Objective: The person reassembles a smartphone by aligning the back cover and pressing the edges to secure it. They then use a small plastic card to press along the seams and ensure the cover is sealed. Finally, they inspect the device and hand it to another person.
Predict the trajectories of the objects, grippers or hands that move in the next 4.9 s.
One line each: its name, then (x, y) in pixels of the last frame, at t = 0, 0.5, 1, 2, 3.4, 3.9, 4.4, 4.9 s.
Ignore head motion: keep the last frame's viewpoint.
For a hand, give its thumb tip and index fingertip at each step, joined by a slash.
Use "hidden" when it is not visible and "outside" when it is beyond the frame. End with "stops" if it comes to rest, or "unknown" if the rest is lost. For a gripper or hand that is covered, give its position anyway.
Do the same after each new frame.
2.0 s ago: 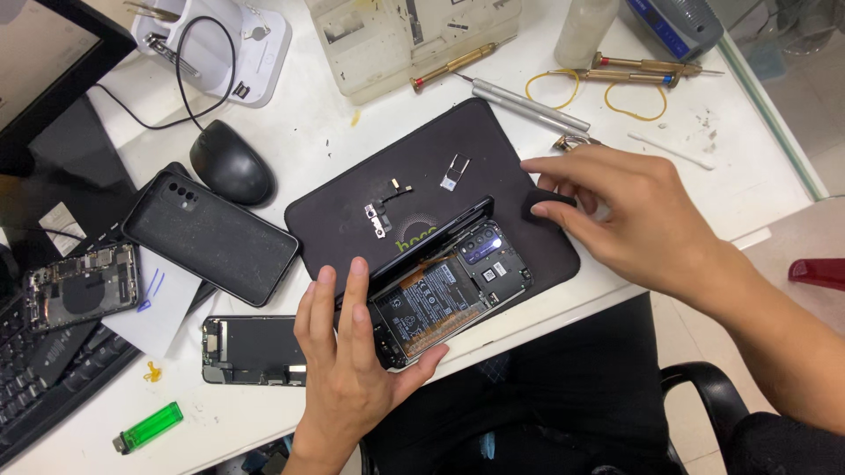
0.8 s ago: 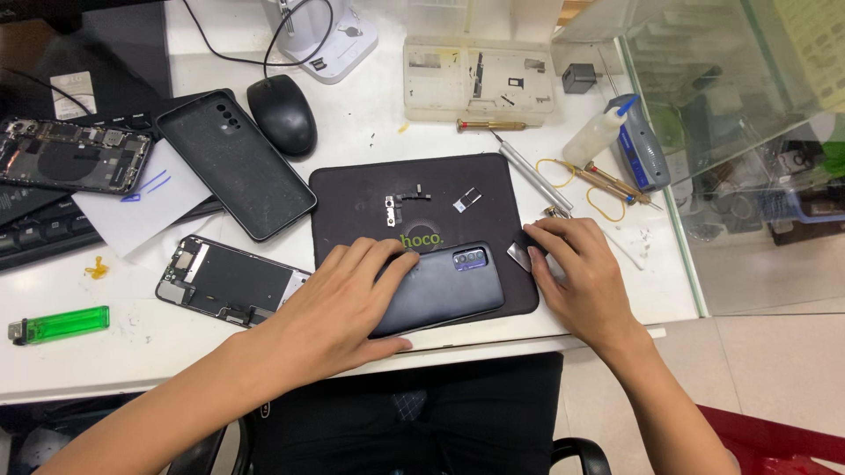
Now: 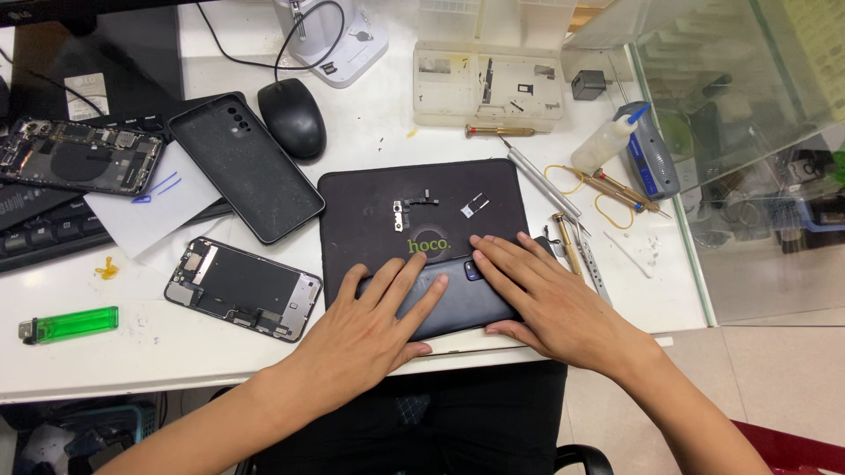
dark blue smartphone: (442, 298) (451, 298) (454, 330) (473, 299) (481, 278) (455, 290) (449, 290) (434, 298)
left hand: (435, 352)/(440, 277) (438, 354)/(450, 282) (421, 368)/(430, 323) (412, 318)/(415, 282) (454, 301)/(454, 266) (441, 306)/(443, 270) (415, 308)/(419, 268) (424, 316)/(422, 281)
right hand: (485, 334)/(476, 252) (495, 338)/(490, 257) (503, 357)/(489, 310) (546, 293)/(533, 280) (536, 282)/(537, 255) (471, 300)/(465, 274) (483, 296)/(482, 274) (468, 310)/(450, 281)

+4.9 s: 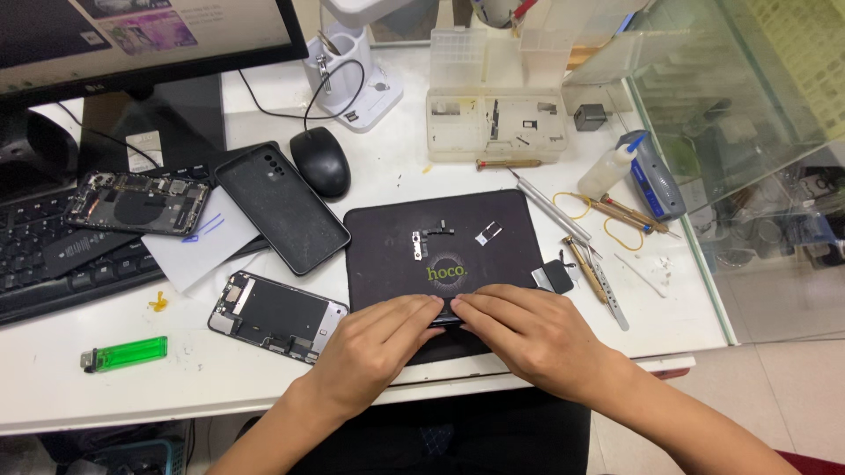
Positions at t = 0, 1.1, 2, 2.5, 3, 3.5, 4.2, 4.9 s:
dark blue smartphone: (446, 317) (403, 341) (406, 339) (446, 300) (450, 298) stops
left hand: (438, 334)/(434, 301) (384, 340)/(378, 299) (391, 366)/(382, 335) (432, 318)/(433, 292) (433, 319)/(435, 289) (433, 316)/(437, 287) stops
right hand: (479, 327)/(460, 300) (453, 339)/(451, 310) (493, 244)/(489, 229) (493, 241)/(499, 230) (517, 304)/(497, 289) (526, 294)/(490, 279) (512, 307)/(500, 265) (510, 294)/(503, 283)

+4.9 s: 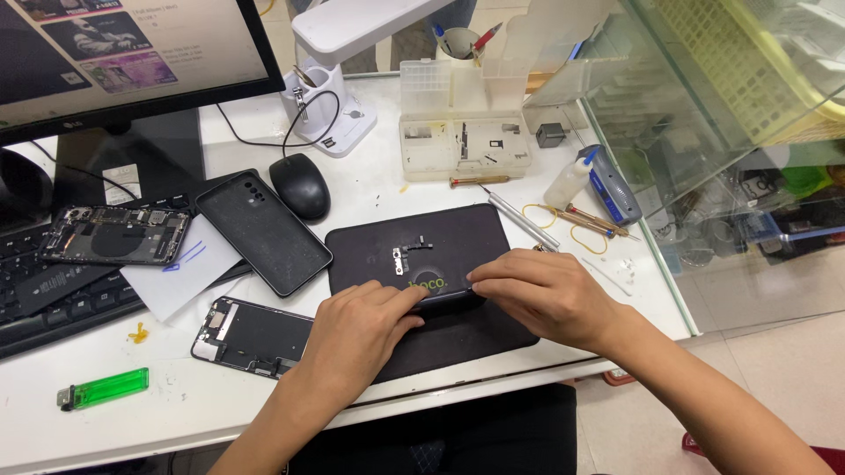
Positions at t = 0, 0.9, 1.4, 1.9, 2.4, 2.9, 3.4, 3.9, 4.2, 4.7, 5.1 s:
dark blue smartphone: (433, 302) (439, 308) (446, 295) (472, 276) (387, 222) (384, 193) (388, 210) (400, 238) (399, 223) (398, 209) (404, 213)
black phone case: (263, 234) (263, 234) (263, 234) (263, 234) (282, 221) (382, 195) (387, 212) (399, 240) (399, 225) (399, 209) (404, 214)
left hand: (419, 325)/(421, 292) (422, 327)/(420, 296) (432, 293)/(455, 285) (344, 280)/(324, 257) (234, 191)/(232, 206) (340, 179)/(359, 171) (357, 192)/(363, 172) (354, 186)/(371, 196) (338, 179)/(358, 196) (331, 179)/(361, 193) (343, 185)/(372, 197)
right hand: (487, 296)/(479, 286) (492, 304)/(479, 275) (472, 297)/(455, 267) (481, 281)/(460, 267) (398, 222)/(387, 195) (401, 200)/(401, 142) (419, 213)/(402, 180) (441, 231)/(424, 216) (471, 218)/(445, 216) (463, 231)/(446, 204) (464, 237)/(453, 230)

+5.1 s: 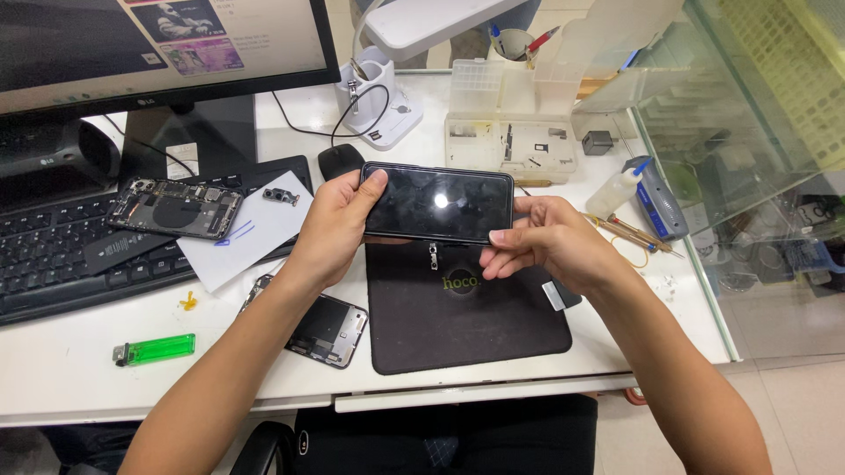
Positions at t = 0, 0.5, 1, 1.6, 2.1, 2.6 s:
dark blue smartphone: (437, 205) (455, 223) (542, 156) (554, 148) (621, 87) (646, 55)
black phone case: (437, 206) (455, 225) (542, 156) (555, 148) (622, 87) (648, 55)
left hand: (382, 171)/(408, 187) (410, 196)/(430, 203) (408, 180)/(428, 197) (429, 200)/(442, 216) (422, 199)/(433, 217) (423, 196)/(434, 210)
right hand: (495, 233)/(484, 226) (477, 284)/(475, 167) (589, 175)/(511, 166) (614, 148)/(524, 140) (689, 93)/(591, 67) (721, 66)/(621, 32)

